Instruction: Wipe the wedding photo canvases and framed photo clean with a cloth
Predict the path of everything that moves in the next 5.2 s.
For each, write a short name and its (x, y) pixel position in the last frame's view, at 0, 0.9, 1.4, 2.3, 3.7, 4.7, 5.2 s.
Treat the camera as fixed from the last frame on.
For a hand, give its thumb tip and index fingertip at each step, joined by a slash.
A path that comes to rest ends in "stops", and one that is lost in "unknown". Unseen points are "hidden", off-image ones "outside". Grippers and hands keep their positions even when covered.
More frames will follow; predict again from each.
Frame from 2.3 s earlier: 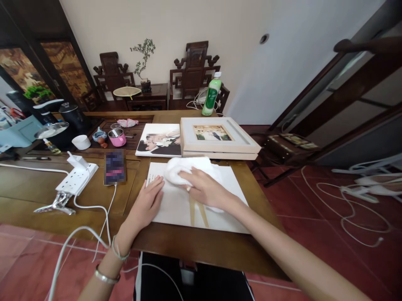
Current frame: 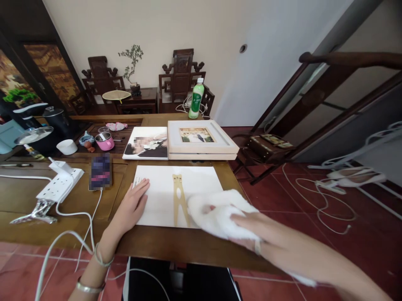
white cloth: hidden (231, 238) (195, 171) (194, 194) (173, 177) (172, 180) (163, 168)

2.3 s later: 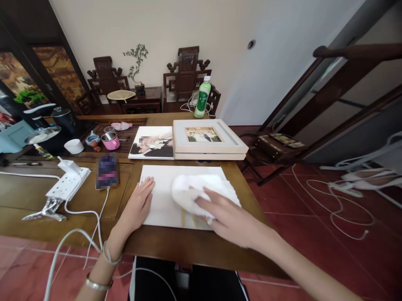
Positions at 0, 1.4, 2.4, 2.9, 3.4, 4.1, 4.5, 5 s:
white cloth: (202, 195) (180, 177) (180, 180) (170, 168) (189, 169) (215, 171) (226, 204) (228, 189)
right hand: (211, 215)/(190, 206) (174, 195)/(164, 186) (176, 190)/(171, 190) (161, 174)/(157, 173) unknown

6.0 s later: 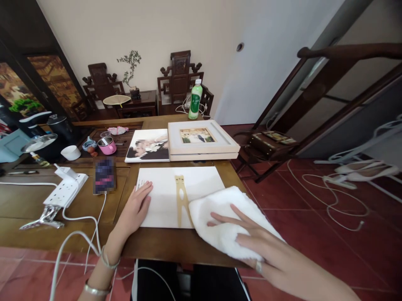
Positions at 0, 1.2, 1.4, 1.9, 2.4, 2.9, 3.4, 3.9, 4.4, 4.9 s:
white cloth: (231, 223) (219, 202) (212, 176) (223, 212) (204, 180) (200, 215) (181, 179) (185, 231) (178, 179) (171, 224)
right hand: (247, 256)/(232, 258) (224, 224)/(218, 217) (205, 189)/(203, 184) (230, 235)/(223, 240) (198, 190)/(191, 189) (199, 244)/(181, 238) (177, 197)/(167, 193) (187, 270)/(169, 265) (171, 200)/(160, 194) (180, 253)/(169, 258)

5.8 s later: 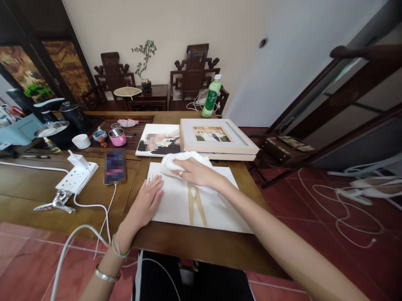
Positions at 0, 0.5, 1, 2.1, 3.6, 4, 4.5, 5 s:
white cloth: (186, 166) (230, 175) (240, 208) (239, 214) (196, 192) (194, 205) (182, 197) (192, 181)
right hand: (180, 171)/(177, 175) (227, 190)/(223, 193) (253, 234)/(254, 235) (264, 241)/(229, 221) (185, 220)/(172, 213) (199, 226)/(183, 223) (175, 228)/(162, 223) (191, 199)/(182, 199)

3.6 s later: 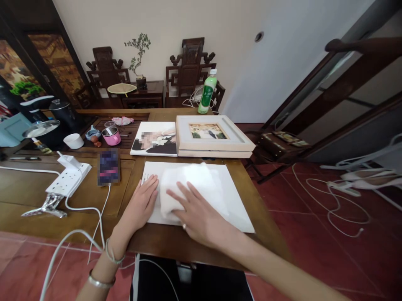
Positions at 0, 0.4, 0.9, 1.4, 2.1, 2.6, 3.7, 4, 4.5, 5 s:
white cloth: (192, 192) (189, 207) (177, 198) (187, 181) (208, 172) (244, 224) (199, 186) (190, 178) (193, 223) (179, 178)
left hand: (156, 193)/(161, 180) (156, 192)/(162, 181) (148, 190)/(153, 172) (157, 193)/(161, 181) stops
right hand: (181, 222)/(168, 214) (194, 229)/(178, 226) (170, 231)/(156, 225) (186, 201)/(177, 200) (194, 167)/(188, 169) (255, 251)/(238, 251) unknown

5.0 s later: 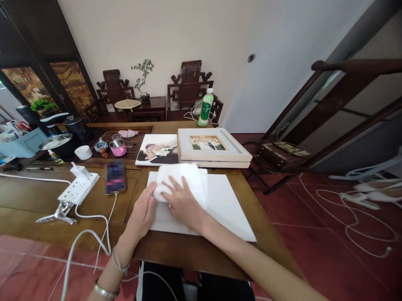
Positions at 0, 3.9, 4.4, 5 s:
white cloth: (182, 186) (243, 230) stops
large dark wedding photo canvas with white back and stand: (197, 204) hidden hidden (153, 203)
right hand: (171, 204)/(160, 197) (249, 261)/(240, 234) (171, 162)/(166, 156) (163, 156)/(161, 151)

